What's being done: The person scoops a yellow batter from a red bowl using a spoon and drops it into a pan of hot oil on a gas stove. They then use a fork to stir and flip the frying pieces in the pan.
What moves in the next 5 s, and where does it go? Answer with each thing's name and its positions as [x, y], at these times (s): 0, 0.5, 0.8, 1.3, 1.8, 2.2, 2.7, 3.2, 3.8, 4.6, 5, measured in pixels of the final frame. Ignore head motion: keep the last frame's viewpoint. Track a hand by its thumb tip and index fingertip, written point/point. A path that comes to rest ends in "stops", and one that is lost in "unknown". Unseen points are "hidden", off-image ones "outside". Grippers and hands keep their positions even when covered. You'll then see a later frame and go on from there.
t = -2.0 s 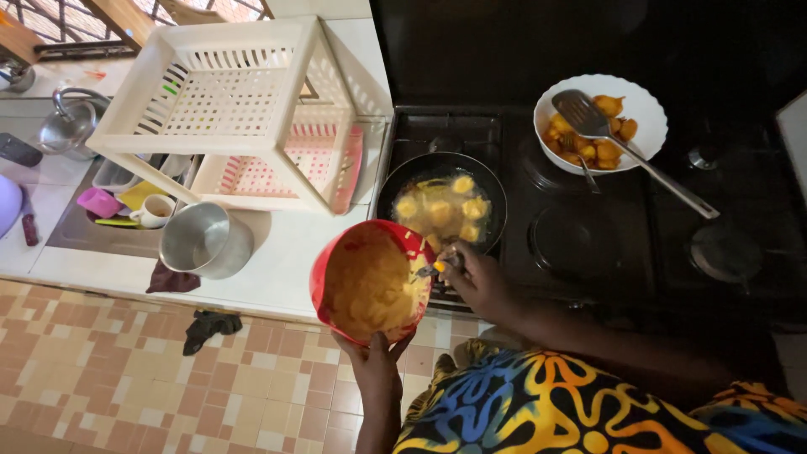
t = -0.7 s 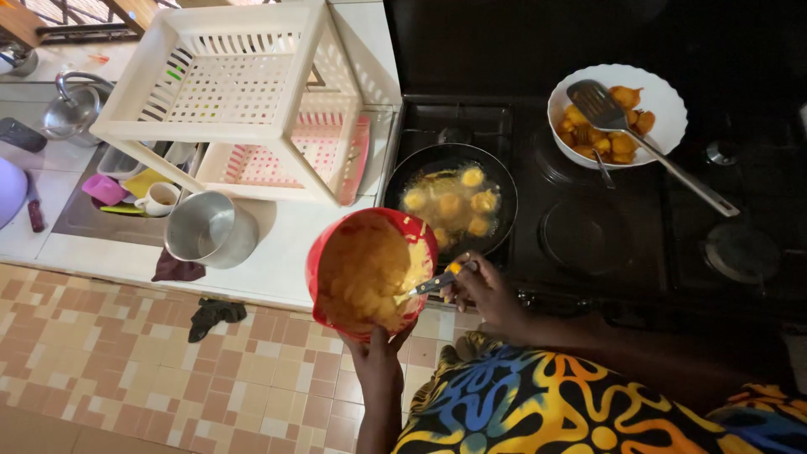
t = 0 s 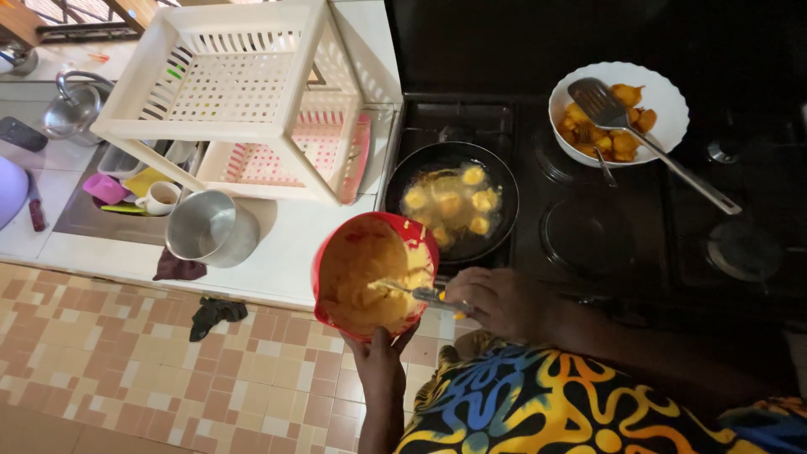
batter-coated spoon with dark handle: [416, 294] [420, 310] [418, 275] [418, 307] [437, 254] [432, 268] [422, 267] [428, 278] [418, 258] [420, 276] [432, 268]
left hand: [386, 332]/[342, 306] [388, 330]/[343, 305] [385, 332]/[342, 306] [387, 328]/[342, 302] [386, 332]/[340, 307] [384, 334]/[345, 310] [382, 334]/[342, 309] [380, 334]/[336, 306] [388, 331]/[355, 315] [383, 335]/[346, 309] [378, 334]/[339, 309]
right hand: [461, 309]/[448, 302] [453, 316]/[444, 308] [450, 301]/[444, 287] [450, 320]/[436, 309] [454, 265]/[454, 247] [456, 253]/[453, 255] [460, 271]/[455, 261] [443, 291]/[443, 274] [452, 249]/[450, 246] [434, 271]/[431, 248] [461, 254]/[458, 255]

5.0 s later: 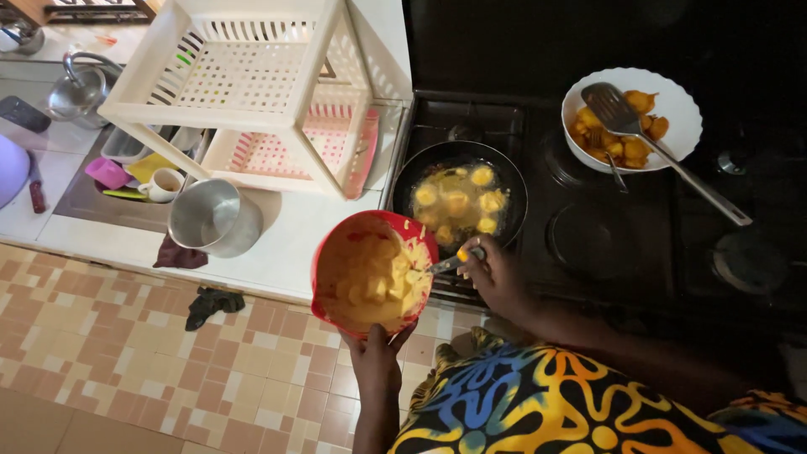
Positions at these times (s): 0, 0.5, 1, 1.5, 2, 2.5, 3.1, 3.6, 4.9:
red bowl of yellow batter: [373, 275] [371, 275] [374, 275] [379, 274] [370, 274] [380, 275] [372, 280] [377, 280] [362, 288]
batter-coated spoon with dark handle: [438, 267] [439, 264] [441, 276] [436, 268] [432, 309] [440, 268] [443, 276] [465, 215] [477, 155]
left hand: [382, 331]/[343, 305] [382, 328]/[340, 306] [380, 326]/[340, 304] [386, 330]/[345, 301] [376, 324]/[336, 307] [390, 331]/[344, 303] [390, 335]/[356, 312] [387, 335]/[353, 312] [375, 341]/[347, 322]
right hand: [467, 255]/[464, 255] [482, 245]/[475, 249] [463, 283]/[459, 270] [457, 256]/[446, 258] [462, 335]/[442, 319] [461, 253]/[456, 259] [473, 258]/[458, 263] [510, 196]/[496, 209] [488, 166]/[478, 151]

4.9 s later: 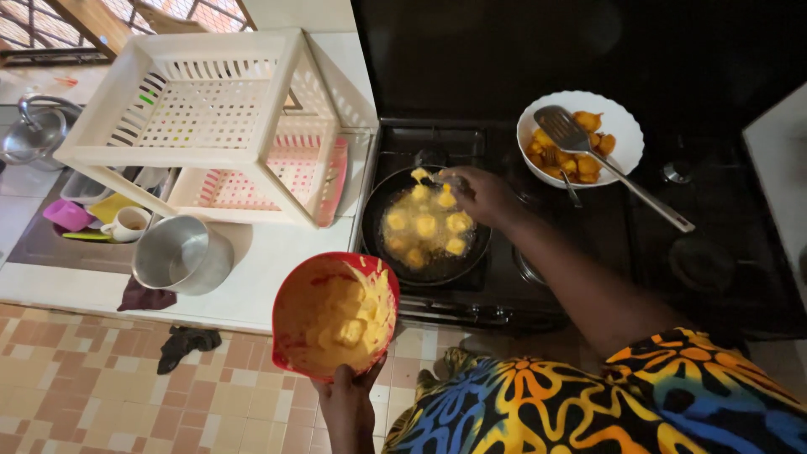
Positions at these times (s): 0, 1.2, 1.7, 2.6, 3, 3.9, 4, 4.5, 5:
red bowl of yellow batter: [335, 317] [360, 299] [351, 303] [351, 306] [354, 305] [357, 309] [353, 308] [353, 312] [345, 317]
batter-coated spoon with dark handle: [441, 178] [414, 288] [418, 284] [413, 298] [399, 313] [425, 289] [427, 285] [428, 268] [471, 248]
left hand: [351, 370]/[322, 352] [370, 353]/[330, 326] [363, 363]/[316, 337] [361, 363]/[321, 337] [363, 364]/[324, 337] [365, 364]/[325, 342] [363, 362]/[334, 339] [361, 372]/[323, 342] [356, 371]/[321, 352]
right hand: [452, 187]/[442, 174] [419, 296]/[424, 291] [448, 283]/[438, 277] [437, 275]/[432, 282] [426, 334]/[410, 321] [441, 272]/[438, 277] [450, 266]/[446, 280] [466, 249]/[455, 251] [500, 240]/[496, 235]

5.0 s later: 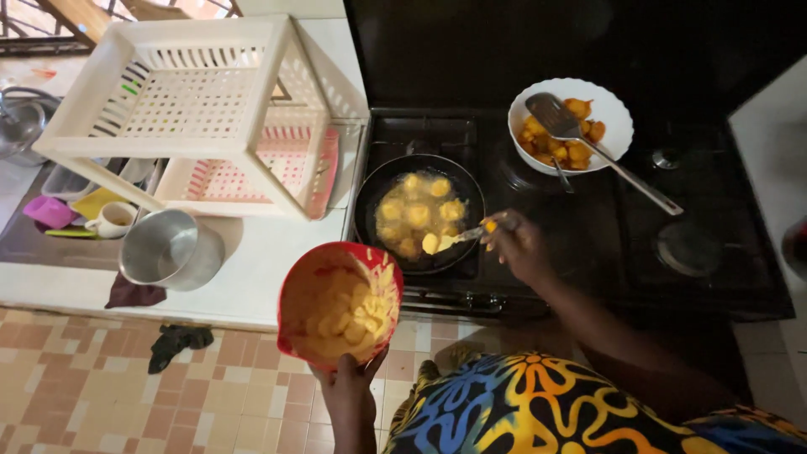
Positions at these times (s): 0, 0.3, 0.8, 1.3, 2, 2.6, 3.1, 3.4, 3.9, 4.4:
red bowl of yellow batter: [339, 306] [335, 306] [335, 306] [352, 294] [347, 296] [351, 293] [348, 295] [347, 296] [353, 294] [360, 290]
batter-coated spoon with dark handle: [464, 236] [457, 252] [461, 233] [423, 255] [418, 278] [421, 279] [400, 314] [399, 311] [416, 289] [431, 279]
left hand: [352, 359]/[316, 342] [349, 359]/[318, 342] [350, 362]/[318, 341] [359, 349]/[321, 326] [358, 350]/[317, 328] [360, 349]/[320, 325] [358, 351]/[316, 326] [357, 352]/[311, 330] [360, 347]/[327, 320] [368, 342]/[326, 315]
right hand: [494, 227]/[489, 223] [475, 261]/[460, 252] [489, 247]/[479, 232] [447, 255]/[446, 245] [443, 265]/[440, 265] [447, 256]/[442, 271] [429, 357]/[412, 330] [433, 327]/[414, 318] [438, 293]/[421, 283] [452, 266]/[450, 264]

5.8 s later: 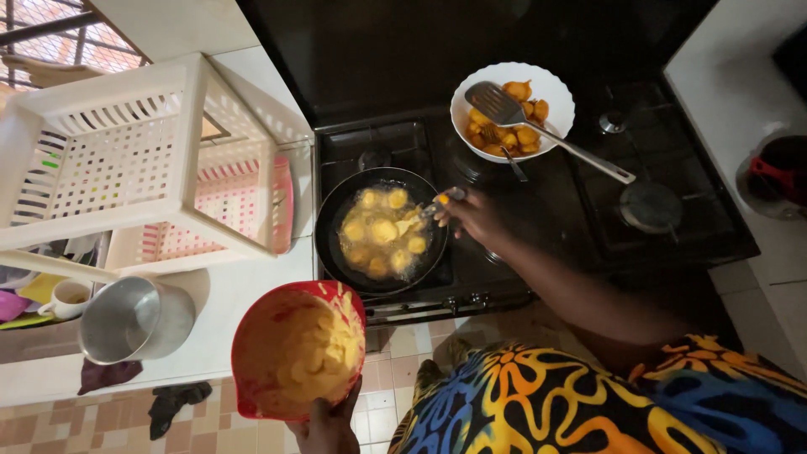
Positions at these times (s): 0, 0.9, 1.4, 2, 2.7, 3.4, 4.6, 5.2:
red bowl of yellow batter: [299, 351] [298, 360] [315, 340] [317, 333] [314, 335] [317, 337] [316, 340] [309, 339]
batter-coated spoon with dark handle: [429, 211] [400, 240] [385, 259] [379, 312] [372, 310] [345, 357] [374, 329] [380, 313]
left hand: [326, 395]/[287, 388] [337, 400]/[300, 400] [350, 386]/[304, 384] [334, 392]/[292, 371] [333, 392]/[291, 367] [333, 394]/[292, 373] [332, 397]/[291, 375] [334, 398]/[281, 379]
right hand: [445, 201]/[438, 201] [411, 250]/[394, 236] [425, 229]/[424, 232] [398, 291]/[394, 293] [394, 291]/[386, 294] [371, 362]/[355, 360] [395, 319]/[386, 314] [397, 298]/[402, 297]

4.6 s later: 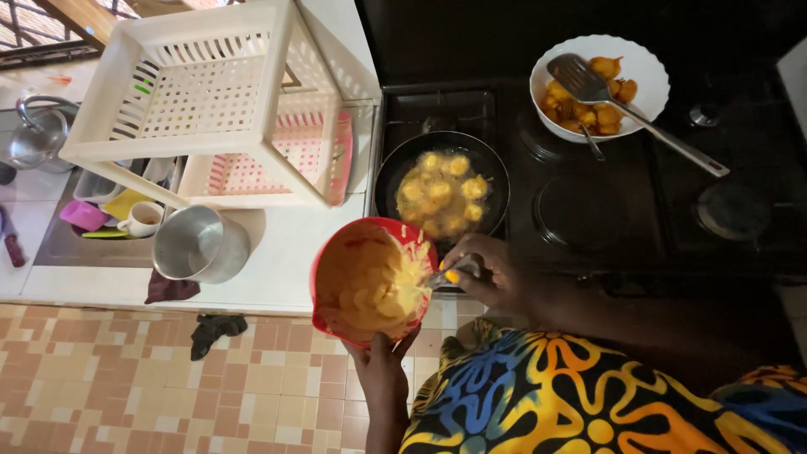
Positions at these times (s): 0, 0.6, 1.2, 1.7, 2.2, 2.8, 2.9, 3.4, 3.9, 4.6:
red bowl of yellow batter: [373, 282] [367, 281] [365, 280] [369, 281] [364, 281] [366, 276] [361, 278] [360, 283] [343, 306] [339, 314]
batter-coated spoon with dark handle: [434, 279] [434, 270] [422, 280] [436, 270] [434, 270] [435, 266] [434, 266] [430, 185] [410, 185] [415, 187]
left hand: [384, 336]/[345, 311] [386, 337]/[336, 313] [381, 330]/[339, 310] [385, 330]/[342, 311] [380, 332]/[338, 313] [383, 322]/[338, 306] [379, 327]/[334, 310] [379, 330]/[340, 315] [367, 351]/[333, 345] [361, 359]/[335, 355]
right hand: [457, 272]/[448, 267] [453, 257]/[458, 258] [443, 287]/[434, 275] [454, 262]/[456, 266] [461, 258]/[458, 261] [465, 251]/[461, 255] [467, 247]/[459, 256] [476, 162]/[467, 173] [422, 177]/[417, 158] [424, 189]/[417, 176]

